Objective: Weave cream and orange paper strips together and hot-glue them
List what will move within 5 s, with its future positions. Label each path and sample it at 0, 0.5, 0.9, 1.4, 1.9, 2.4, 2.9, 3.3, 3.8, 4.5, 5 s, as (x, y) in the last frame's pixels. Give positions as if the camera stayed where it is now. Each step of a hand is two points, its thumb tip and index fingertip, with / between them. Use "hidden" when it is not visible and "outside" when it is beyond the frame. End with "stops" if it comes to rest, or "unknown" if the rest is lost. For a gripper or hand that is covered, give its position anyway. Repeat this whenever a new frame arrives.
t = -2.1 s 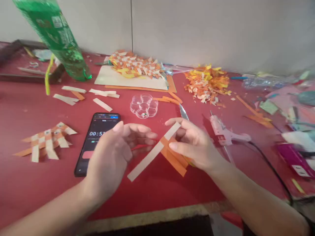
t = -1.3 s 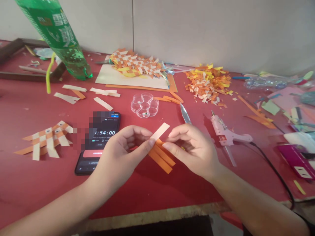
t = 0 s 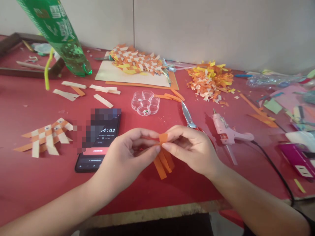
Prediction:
woven orange and cream paper strips: (163, 153) (163, 153) (161, 149) (163, 149) (157, 133) (161, 136) (161, 135) (161, 134) (156, 134) (155, 133) (161, 138)
left hand: (160, 145)/(156, 139) (163, 147)/(155, 141) (164, 146)/(157, 145) (162, 143)/(158, 143) (155, 135)/(151, 134) (158, 138)/(158, 144) (158, 139)/(157, 143) (160, 142)/(159, 146) (159, 137)/(162, 142) (159, 137)/(159, 139) (163, 142)/(151, 144)
right hand: (164, 146)/(167, 145) (165, 145)/(168, 132) (163, 146)/(167, 150) (165, 146)/(168, 147) (171, 133)/(174, 116) (172, 134)/(178, 119) (175, 133)/(178, 132) (176, 137)/(179, 136) (169, 149)/(166, 155) (175, 155)/(173, 153) (167, 143)/(166, 144)

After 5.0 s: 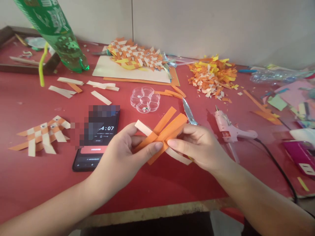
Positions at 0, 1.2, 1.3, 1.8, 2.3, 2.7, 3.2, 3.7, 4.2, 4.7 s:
woven orange and cream paper strips: (161, 136) (158, 148) stops
left hand: (164, 140)/(151, 142) (154, 161)/(160, 159) (154, 162)/(159, 157) (151, 166)/(157, 152) (153, 167)/(159, 151) (145, 163)/(153, 157) (147, 164)/(155, 156) (148, 164)/(155, 155) (152, 167)/(155, 155) (152, 168)/(156, 154)
right hand: (167, 141)/(167, 142) (166, 149)/(161, 151) (166, 150)/(161, 151) (168, 154)/(161, 153) (168, 158)/(161, 156) (168, 158)/(156, 152) (167, 160)/(157, 152) (168, 161)/(159, 154) (168, 158)/(160, 155) (176, 140)/(169, 135)

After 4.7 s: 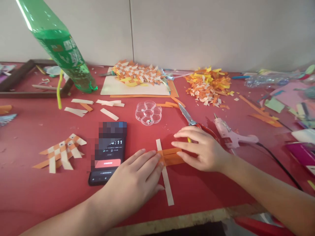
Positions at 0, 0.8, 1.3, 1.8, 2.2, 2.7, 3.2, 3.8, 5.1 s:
woven orange and cream paper strips: (163, 159) (164, 159) (164, 167) (164, 161) (163, 160) (164, 159) (164, 161) (164, 161) (167, 157)
cream paper strip: (109, 114) (138, 135) (167, 156) (170, 165) (171, 172) (175, 174) (172, 171) stops
left hand: (160, 179)/(163, 165) (172, 202)/(162, 167) (168, 190)/(161, 169) (164, 188)/(163, 168) (163, 185)/(164, 164) (164, 185)/(164, 165) (164, 184)/(165, 166) (165, 186)/(164, 168) (166, 178)/(166, 165)
right hand: (181, 150)/(174, 146) (115, 111)/(107, 112) (166, 147)/(160, 147) (172, 160)/(179, 161) (172, 165)/(165, 162) (174, 165)/(164, 161) (174, 164)/(164, 159) (173, 163)/(163, 156) (227, 140)/(219, 125)

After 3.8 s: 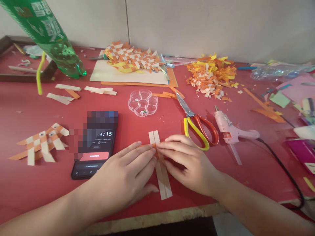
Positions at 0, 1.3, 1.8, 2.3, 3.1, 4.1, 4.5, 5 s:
pink hot glue gun: (230, 130) (230, 130) (236, 128) (224, 162) (202, 152) (192, 157) (192, 137) (189, 134)
left hand: (155, 180)/(156, 162) (157, 173)/(158, 159) (152, 169)/(156, 158) (150, 169)/(157, 157) (149, 168)/(156, 156) (148, 168)/(160, 155) (147, 167)/(156, 156) (147, 167)/(156, 156)
right hand: (166, 157)/(156, 150) (227, 134)/(220, 118) (242, 135)/(238, 125) (216, 161)/(219, 167) (208, 157)/(217, 160) (202, 154)/(216, 160) (202, 140)/(210, 144) (201, 139)/(203, 147)

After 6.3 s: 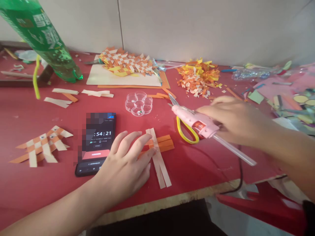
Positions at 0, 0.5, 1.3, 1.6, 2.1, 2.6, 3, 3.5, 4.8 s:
woven orange and cream paper strips: (155, 146) (156, 146) (156, 148) (156, 147) (156, 148) (155, 148) (156, 148) (155, 153) (155, 154)
pink hot glue gun: (199, 123) (217, 129) stops
left hand: (147, 161)/(155, 150) (146, 160)/(154, 151) (144, 162)/(154, 152) (144, 163)/(153, 153) (145, 166)/(155, 154) (143, 167)/(155, 150) (144, 167)/(155, 149) (137, 152)/(151, 149) (136, 157)/(141, 159)
right hand: (206, 125)/(203, 125) (226, 117)/(210, 112) (160, 139)/(151, 128) (162, 137)/(155, 129) (162, 138)/(155, 131) (163, 143)/(155, 144) (169, 141)/(154, 142) (164, 166)/(161, 160) (164, 154)/(158, 144)

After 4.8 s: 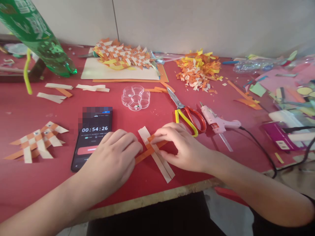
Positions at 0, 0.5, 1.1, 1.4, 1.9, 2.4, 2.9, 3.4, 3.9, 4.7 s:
left hand: (132, 151)/(138, 154) (145, 162)/(144, 149) (150, 160)/(150, 161) (148, 161)/(151, 156) (150, 164)/(151, 154) (151, 163)/(154, 150) (153, 165)/(156, 150) (155, 168)/(157, 148) (156, 172)/(158, 148) (158, 179)/(156, 150)
right hand: (162, 148)/(155, 138) (162, 149)/(155, 139) (161, 149)/(155, 139) (162, 149)/(156, 139) (163, 149)/(157, 139) (170, 144)/(163, 145) (167, 149)/(160, 146) (172, 139)/(165, 137) (165, 137)/(168, 138) (161, 131)/(155, 132)

